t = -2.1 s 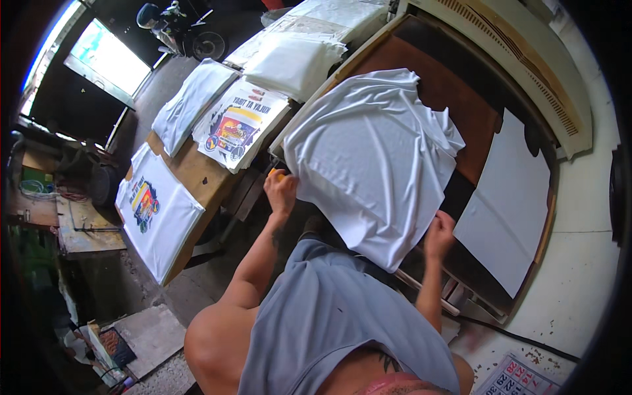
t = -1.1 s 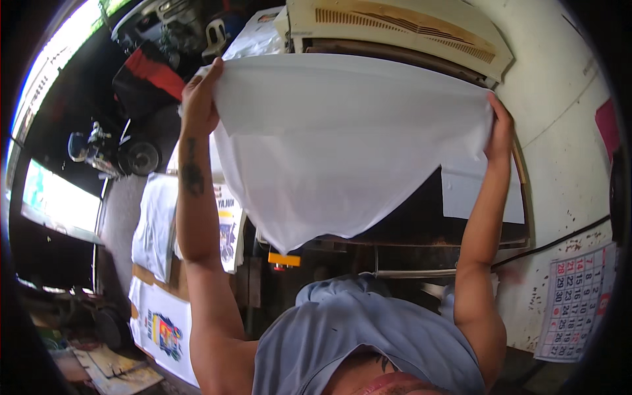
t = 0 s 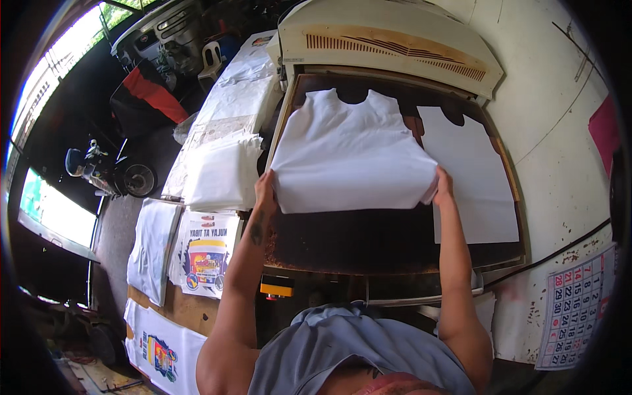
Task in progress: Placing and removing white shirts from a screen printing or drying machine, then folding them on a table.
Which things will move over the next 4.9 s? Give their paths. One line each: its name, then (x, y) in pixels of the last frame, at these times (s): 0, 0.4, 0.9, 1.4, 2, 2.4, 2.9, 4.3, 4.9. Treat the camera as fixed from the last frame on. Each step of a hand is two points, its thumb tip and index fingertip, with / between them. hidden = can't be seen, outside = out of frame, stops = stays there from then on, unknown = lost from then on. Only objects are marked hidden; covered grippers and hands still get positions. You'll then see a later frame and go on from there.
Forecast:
blank white shirt panel: (351, 153) (355, 168) (354, 171) (355, 177) stops
printed transfer paper sheet: (207, 254) (207, 254) (207, 254) (213, 253) (316, 130) (356, 141) stops
left hand: (273, 171)/(277, 171) (287, 222)/(284, 215) (258, 232)/(254, 225) (232, 284)/(231, 286) (282, 146)/(290, 146) (322, 163)/(320, 170) (336, 190)/(323, 178) (274, 205)/(261, 195) (224, 283)/(225, 284)
right hand: (438, 166)/(431, 165) (424, 226)/(424, 219) (426, 239)/(428, 231) (389, 223)/(388, 214) (362, 156)/(346, 152) (388, 179)/(388, 183) (375, 199)/(382, 186) (368, 208)/(373, 192) (332, 273)/(328, 264)

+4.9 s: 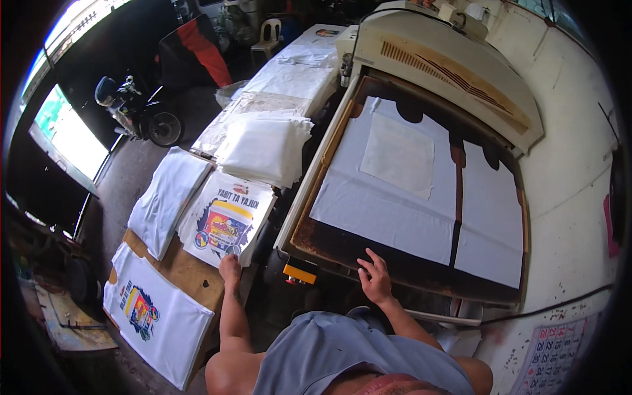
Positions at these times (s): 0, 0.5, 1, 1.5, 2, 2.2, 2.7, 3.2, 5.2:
printed transfer paper sheet: (227, 219) (269, 218) (537, 198) (498, 197) (496, 203) stops
left hand: (235, 258)/(236, 260) (278, 195)/(276, 194) (534, 180)/(530, 178) (472, 203)/(466, 201) (480, 229)/(477, 215) (480, 237)/(476, 221) (482, 237)/(479, 220) (428, 283)/(429, 278) unknown
right hand: (363, 270)/(361, 261) (369, 268)/(367, 264) (537, 225)/(529, 213) (506, 233)/(505, 234) (507, 242)/(511, 236) (503, 244)/(506, 238) (503, 243)/(507, 236) (458, 303)/(459, 298) (445, 298)/(444, 298)

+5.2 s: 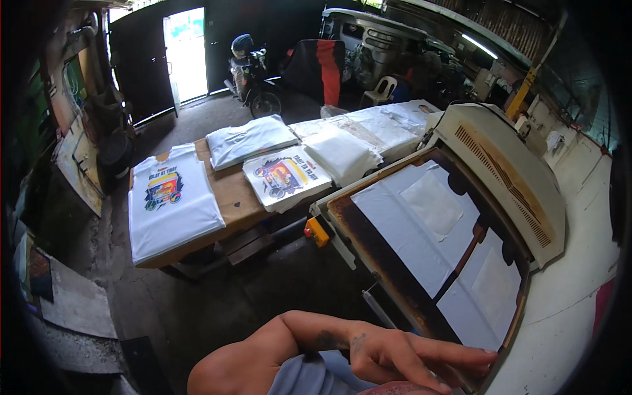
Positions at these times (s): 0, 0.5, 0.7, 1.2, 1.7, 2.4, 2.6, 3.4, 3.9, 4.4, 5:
blank white shirt panel: (420, 219) (420, 219) (420, 219) (420, 219) (420, 219) (420, 219) (420, 219) (420, 219) (421, 216) (434, 207) (454, 187)
printed transfer paper sheet: (433, 203) (433, 203) (433, 203) (433, 203) (433, 203) (433, 203) (433, 203) (433, 203) (436, 202) (449, 191) (463, 176)
printed transfer paper sheet: (493, 286) (493, 286) (493, 286) (493, 286) (493, 286) (493, 286) (493, 286) (493, 286) (496, 279) (503, 259) (511, 232)
sliding heat press tray with handle: (454, 257) (454, 257) (454, 257) (454, 257) (454, 257) (450, 267) (451, 267) (452, 265) (456, 256) (467, 239) (483, 216)
left hand: (403, 393)/outside (398, 371)/(422, 383) (391, 374)/(414, 387) (378, 369)/(396, 384) (390, 356)/(407, 372) (390, 309)/(391, 308) (389, 309)/(390, 307) (390, 308)/(386, 308) (400, 299)/(397, 300) (427, 272)/(425, 272) (454, 229)/(456, 228)
right hand: (416, 332)/(415, 334) (417, 341)/(416, 342) (421, 344)/(419, 344) (421, 341)/(419, 342) (419, 340)/(418, 341) (419, 340)/(419, 340) (420, 341)/(420, 340) (404, 329)/(404, 329) (412, 323)/(412, 321) (438, 293)/(440, 290) (471, 240)/(470, 247)

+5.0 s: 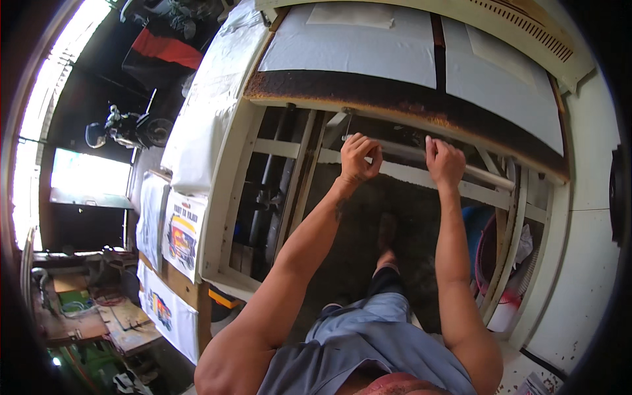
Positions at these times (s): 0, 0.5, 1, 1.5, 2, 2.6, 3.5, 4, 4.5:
sliding heat press tray with handle: (430, 64) (430, 31) (406, 23) (406, 28) (402, 24) (426, 28) (426, 28) (426, 28) hidden
left hand: (377, 150)/(380, 148) (362, 146)/(356, 156) (361, 148)/(354, 159) (360, 154)/(356, 164) (361, 152)/(357, 160) (388, 195)/(391, 187) (330, 310)/(336, 304) (342, 342)/(345, 336) (325, 365)/(325, 361)
right hand: (431, 140)/(435, 151) (434, 54)/(437, 62) (431, 28)/(437, 37) (431, 27)/(438, 39) (424, 29)/(431, 28) (423, 36)/(431, 29) (379, 296)/(379, 297) (369, 309)/(369, 305) (362, 372)/(362, 372)

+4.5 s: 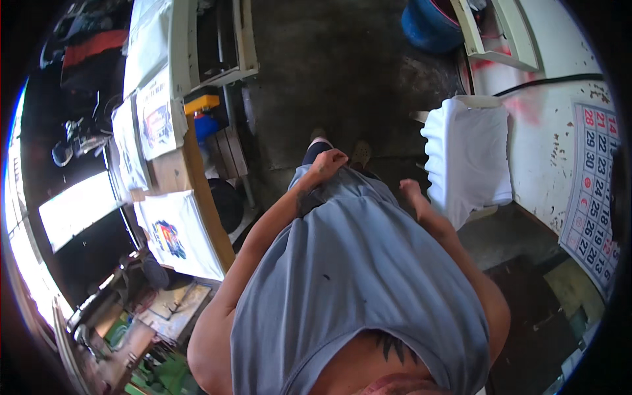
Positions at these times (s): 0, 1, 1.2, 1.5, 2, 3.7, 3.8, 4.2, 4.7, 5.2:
stack of printed white shirts: (178, 235) (178, 235) (178, 235) (178, 235) (178, 235) (180, 255) (155, 255) (127, 296) (150, 271) (133, 269)
left hand: (344, 160)/(343, 159) (267, 286)/(268, 284) (284, 281)/(286, 279) (276, 253)/(277, 251) (172, 360)/(157, 349) (197, 292)/(202, 288) (167, 308)/(172, 302) (144, 357)/(142, 351) (138, 335)/(139, 329) (153, 322)/(156, 316)
right hand: (400, 189)/(401, 190) (247, 189)/(247, 188) (240, 197)/(241, 195) (271, 197)/(269, 195) (266, 182)/(265, 183) (164, 219)/(165, 213) (132, 221)/(127, 219) (74, 263)/(75, 256) (78, 254)/(82, 249) (101, 237)/(102, 234)

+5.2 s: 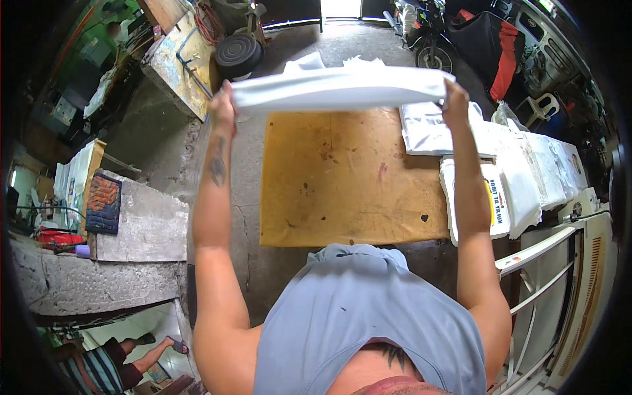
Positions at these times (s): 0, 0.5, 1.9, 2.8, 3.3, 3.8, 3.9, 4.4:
stack of printed white shirts: (341, 87) (337, 158) (338, 164) (334, 165) stops
left hand: (224, 83)/(234, 92) (263, 206)/(264, 213) (381, 212)/(379, 213) (373, 210)/(370, 209) stops
right hand: (441, 83)/(436, 81) (397, 206)/(396, 209) (391, 212)/(385, 212) (385, 214)/(379, 210) (388, 207)/(377, 209) stops

